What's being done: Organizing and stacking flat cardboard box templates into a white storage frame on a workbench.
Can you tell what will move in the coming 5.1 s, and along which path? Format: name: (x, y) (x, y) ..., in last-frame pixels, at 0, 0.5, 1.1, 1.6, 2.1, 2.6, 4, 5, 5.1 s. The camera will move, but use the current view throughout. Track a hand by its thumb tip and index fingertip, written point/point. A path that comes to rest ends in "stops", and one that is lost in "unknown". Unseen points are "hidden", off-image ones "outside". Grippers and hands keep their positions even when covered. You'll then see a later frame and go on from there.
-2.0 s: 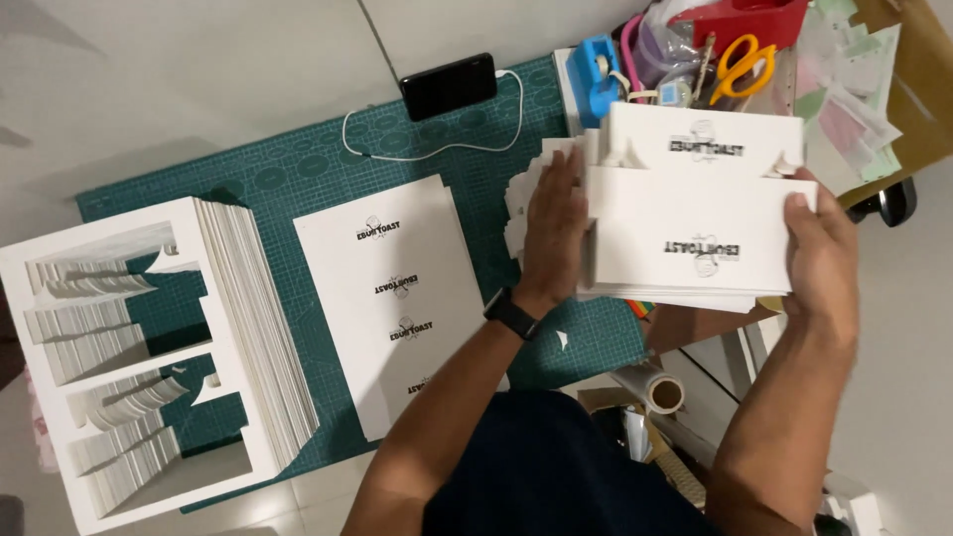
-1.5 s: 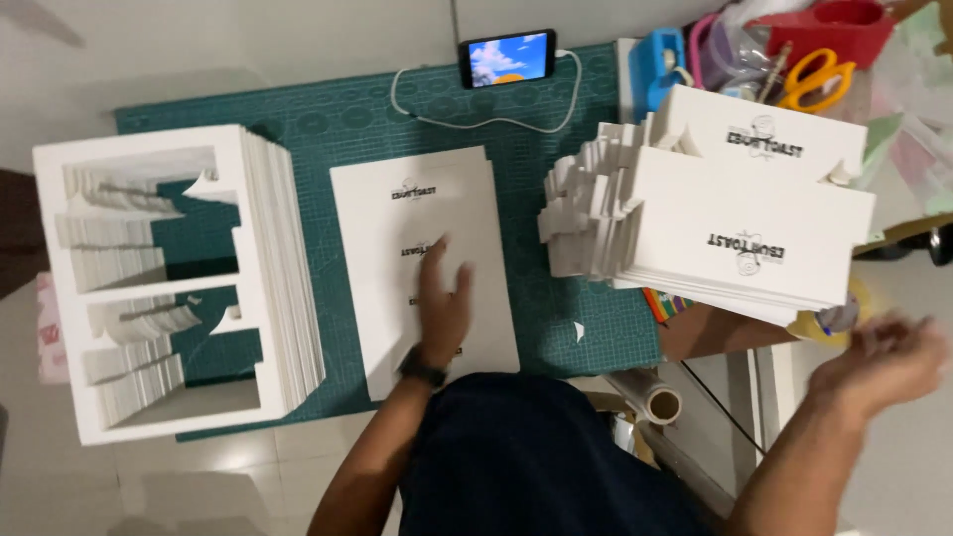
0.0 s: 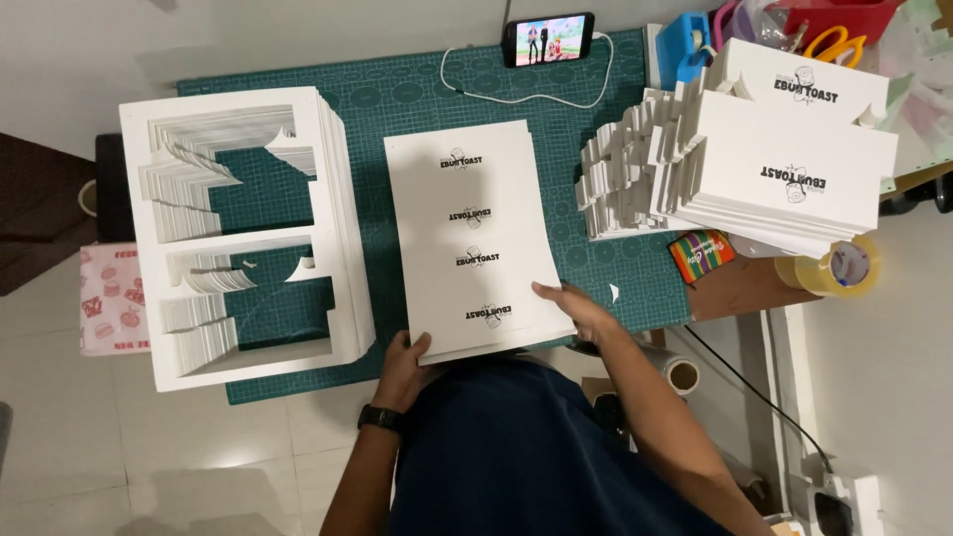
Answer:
stack of white printed cardboard sheets: (475, 240) (510, 234) (526, 293) (528, 285) (518, 293) (523, 286) (515, 296) (521, 295) (524, 301)
left hand: (434, 325)/(427, 327) (436, 297)/(365, 261) (446, 289)/(409, 240) (450, 273)/(410, 251) (440, 290)/(387, 263) (424, 245)/(391, 258) (418, 246)/(320, 231) (406, 288)/(374, 280) (408, 294)/(382, 284)
right hand: (544, 285)/(557, 292) (608, 307)/(607, 288) (649, 354)/(711, 309) (678, 325)/(681, 293) (676, 323)/(660, 323) (674, 306)/(674, 304) (613, 337)/(677, 306) (635, 320)/(650, 321) (638, 321)/(654, 322)

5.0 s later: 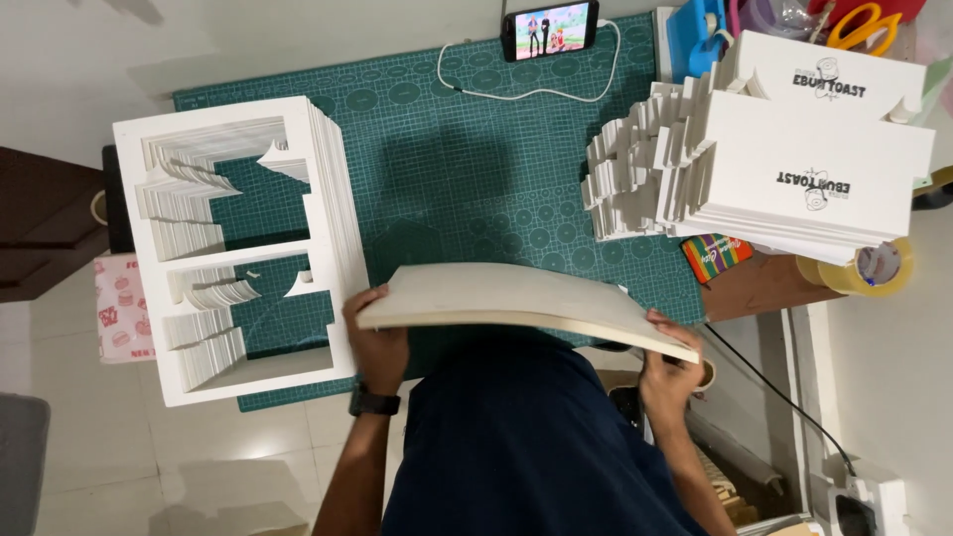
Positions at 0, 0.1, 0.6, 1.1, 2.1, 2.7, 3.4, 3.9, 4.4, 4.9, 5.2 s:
stack of white printed cardboard sheets: (524, 305) (526, 312) (529, 303) (536, 282) (518, 328) (521, 309) (518, 310) (523, 283) (521, 290) stops
left hand: (405, 301)/(373, 294) (407, 307)/(380, 298) (392, 301)/(378, 276) (400, 269)/(376, 243) (401, 347)/(411, 355) (406, 320)/(411, 279) (396, 316)/(413, 317) (416, 275)/(420, 273) (414, 302)/(415, 298) stops
right hand: (643, 329)/(659, 331) (646, 331)/(663, 333) (651, 323)/(666, 303) (663, 310)/(682, 298) (657, 363)/(669, 350) (658, 342)/(675, 322) (658, 336)/(664, 322) (648, 300)/(660, 291) (643, 304)/(642, 299) (650, 311)/(640, 304) (632, 318)/(645, 307)

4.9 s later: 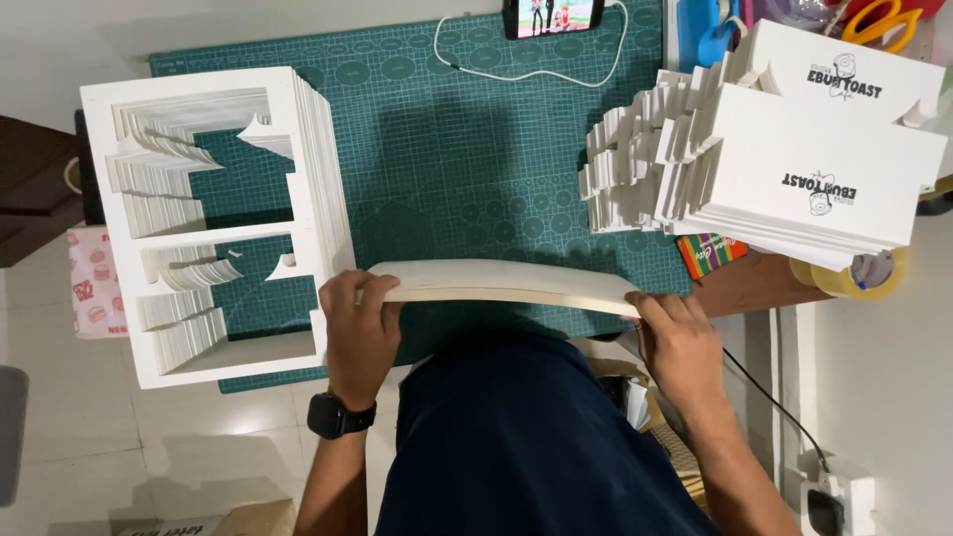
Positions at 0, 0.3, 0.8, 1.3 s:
stack of white printed cardboard sheets: (506, 284) (507, 287) (505, 292) (475, 241)
left hand: (400, 297)/(395, 290) (404, 294)/(398, 286) (395, 240)/(395, 226) (417, 318)/(410, 306)
right hand: (641, 311)/(631, 304) (622, 317)/(636, 307) (611, 330)/(619, 322) (537, 279)/(561, 281)

